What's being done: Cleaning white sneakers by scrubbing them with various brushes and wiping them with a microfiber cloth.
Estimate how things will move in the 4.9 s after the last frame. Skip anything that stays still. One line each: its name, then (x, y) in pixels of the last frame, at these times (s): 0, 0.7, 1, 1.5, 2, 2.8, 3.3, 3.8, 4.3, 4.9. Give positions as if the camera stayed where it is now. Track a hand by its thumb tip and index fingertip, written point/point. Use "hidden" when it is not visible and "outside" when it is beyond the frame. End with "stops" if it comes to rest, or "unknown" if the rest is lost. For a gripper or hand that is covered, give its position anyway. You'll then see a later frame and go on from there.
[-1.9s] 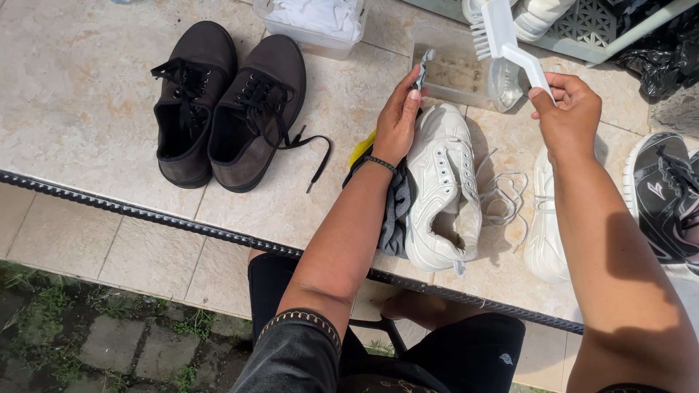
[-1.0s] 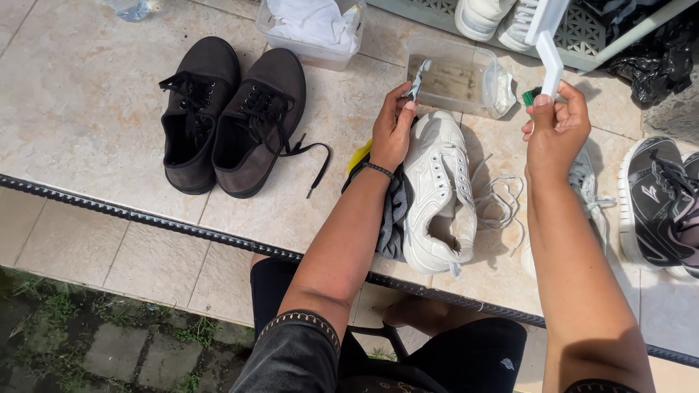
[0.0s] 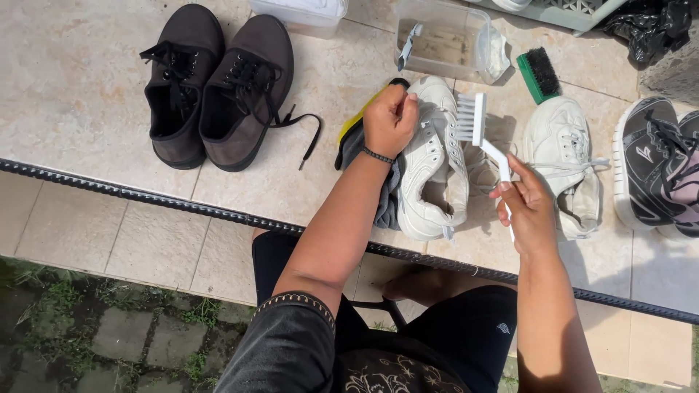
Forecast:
white long-handled scrub brush: (495, 155) (488, 159) (506, 245) (490, 143) (516, 183) (495, 154) (534, 186) (493, 118) (512, 123) (528, 108)
left hand: (410, 91)/(404, 110) (423, 92)/(408, 78) (420, 98)/(415, 72) (413, 95)/(422, 76) (422, 84)/(435, 77) (427, 90)/(437, 87) (423, 91)/(440, 85) (426, 90)/(441, 82) stops
right hand: (508, 181)/(514, 156) (492, 189)/(501, 161) (521, 272)/(517, 240) (492, 187)/(508, 155) (529, 227)/(538, 190) (501, 199)/(516, 167) (539, 217)/(528, 204) (519, 144)/(513, 118) (537, 138)/(536, 121) (555, 131)/(552, 112)

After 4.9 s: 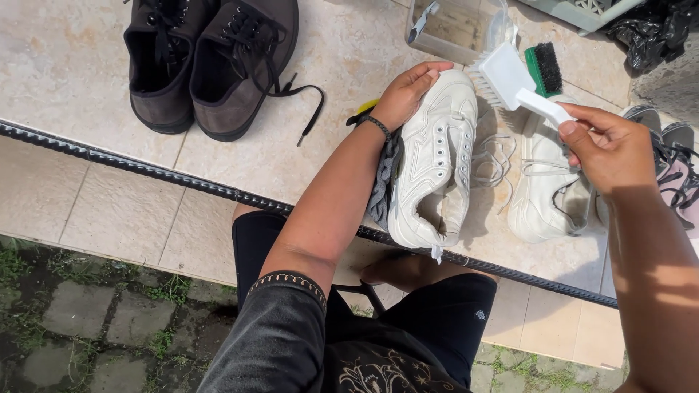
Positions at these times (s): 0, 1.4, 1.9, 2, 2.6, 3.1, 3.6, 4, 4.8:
white long-handled scrub brush: (536, 104) (535, 172) (517, 214) (525, 173) (500, 201) (488, 185) (522, 89) (536, 97) (502, 98)
left hand: (437, 74)/(453, 66) (432, 70)/(447, 63) (431, 72)/(447, 66) (431, 72)/(448, 65) (430, 72)/(446, 65) (428, 65)/(458, 61) (433, 67)/(456, 71) (439, 73)/(457, 69) (403, 55)/(430, 44)
right hand: (561, 130)/(559, 110) (551, 191)/(541, 168) (540, 230)/(525, 205) (538, 197)/(531, 172) (512, 225)/(510, 201) (501, 204)/(500, 180) (552, 97)/(541, 79) (567, 102)/(558, 89) (512, 124)/(503, 97)

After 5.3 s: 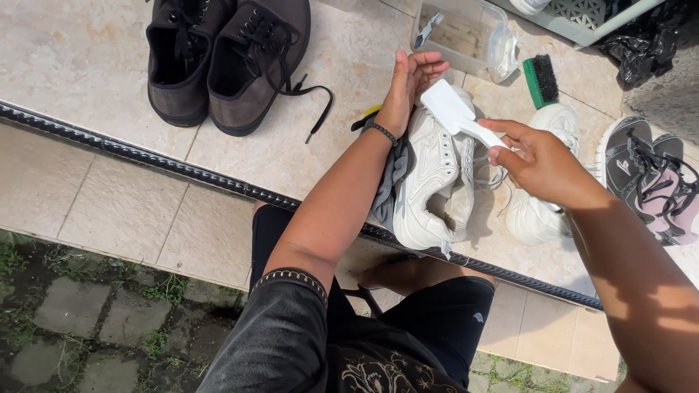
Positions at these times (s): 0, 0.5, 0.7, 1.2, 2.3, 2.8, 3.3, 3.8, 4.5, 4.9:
white long-handled scrub brush: (476, 131) (526, 92) (528, 56) (482, 44) (480, 48) (497, 39) (511, 42) (505, 51) (501, 189) (507, 212)
left hand: (397, 53)/(440, 56) (414, 56)/(436, 76) (432, 68)/(426, 93) (436, 67)/(425, 91) (436, 68)/(422, 90) (436, 67)/(429, 89) (435, 68)/(427, 90) (433, 68)/(425, 91) (446, 75)/(438, 93) (439, 187)/(449, 164)
right hand: (495, 147)/(482, 120) (531, 111)/(530, 84) (530, 72)/(531, 54) (487, 52)/(489, 40) (482, 55)/(485, 42) (502, 58)/(507, 37) (516, 55)/(523, 32) (503, 66)/(511, 47) (502, 215)/(506, 191) (506, 239)/(512, 212)

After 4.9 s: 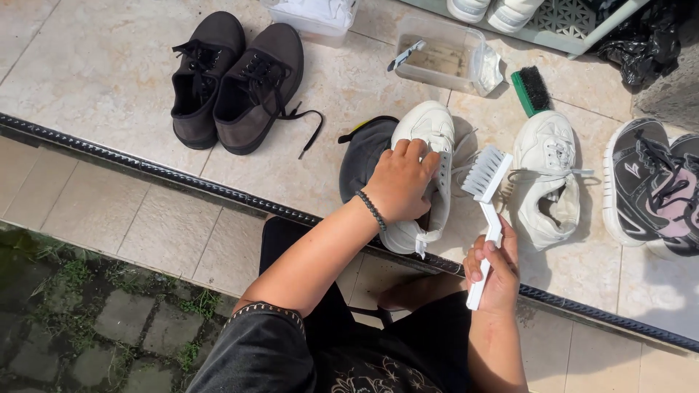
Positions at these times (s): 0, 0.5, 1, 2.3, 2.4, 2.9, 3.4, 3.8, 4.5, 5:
white long-handled scrub brush: (490, 216) (478, 178) (474, 184) (475, 186) (474, 214) (472, 198) (518, 207) (481, 146) (466, 148) (465, 141)
left hand: (421, 194)/(429, 171) (425, 183)/(435, 164) (436, 165)/(447, 163) (424, 159)/(427, 151) (422, 159)/(426, 151) (422, 159)/(426, 151) (420, 179)/(427, 164) (411, 176)/(433, 176) (417, 176)/(431, 185) (415, 183)/(422, 179)
right hand: (490, 243)/(497, 216) (439, 202)/(469, 180) (438, 208)/(462, 188) (485, 201)/(478, 178) (486, 226)/(477, 204) (484, 214)/(479, 190) (520, 221)/(518, 202) (501, 151)/(490, 140) (489, 144)/(470, 140) (486, 138)/(469, 134)

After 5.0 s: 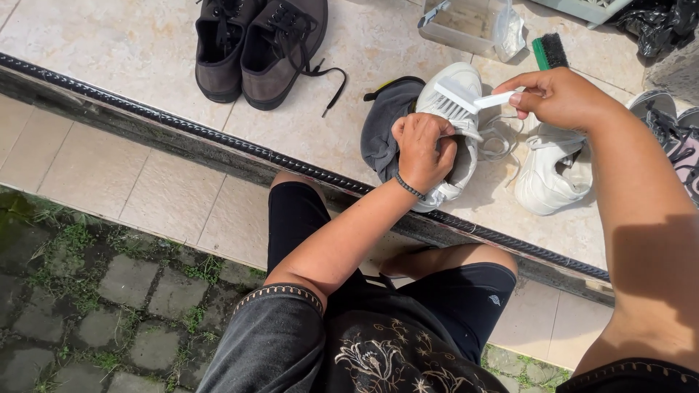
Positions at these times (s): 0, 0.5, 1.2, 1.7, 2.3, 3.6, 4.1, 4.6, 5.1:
white long-handled scrub brush: (489, 102) (504, 82) (464, 96) (489, 82) (465, 103) (526, 120) (486, 114) (488, 112) (497, 114)
left hand: (440, 141)/(447, 136) (440, 141)/(446, 139) (447, 138)/(447, 140) (448, 137)/(447, 140) (449, 135)/(447, 138) (437, 136)/(443, 132) (438, 129)/(449, 135) (440, 137)/(429, 119) (436, 135)/(418, 120)
right hand: (512, 97)/(493, 94) (530, 86)/(510, 80) (487, 99)/(475, 85) (494, 89)/(486, 74) (491, 107)/(477, 93) (551, 123)/(530, 114) (511, 116)/(493, 110) (515, 112)/(495, 108) (519, 116)/(501, 107)

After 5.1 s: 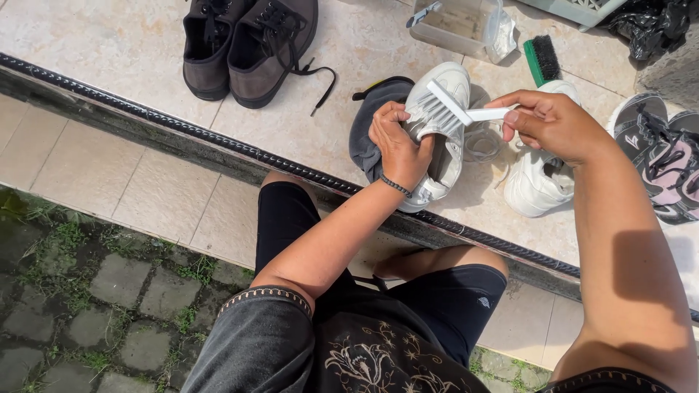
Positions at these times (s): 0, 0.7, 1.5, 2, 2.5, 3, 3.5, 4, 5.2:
white long-handled scrub brush: (483, 115) (520, 61) (472, 30) (471, 37) (488, 16) (516, 28) (511, 162) (508, 169) (484, 182)
left hand: (423, 135)/(405, 120) (426, 135)/(415, 114) (429, 133)/(417, 118) (430, 131)/(418, 118) (432, 131)/(421, 118) (445, 134)/(426, 120) (465, 171)/(445, 142) (433, 135)/(427, 129) (416, 138)/(412, 128)
right hand: (505, 116)/(487, 108) (518, 79)/(524, 60) (471, 42)/(480, 24) (471, 48)/(479, 34) (485, 33)/(491, 13) (515, 47)/(525, 27) (511, 179)/(519, 165) (511, 186)/(520, 171) (500, 190)/(494, 174)

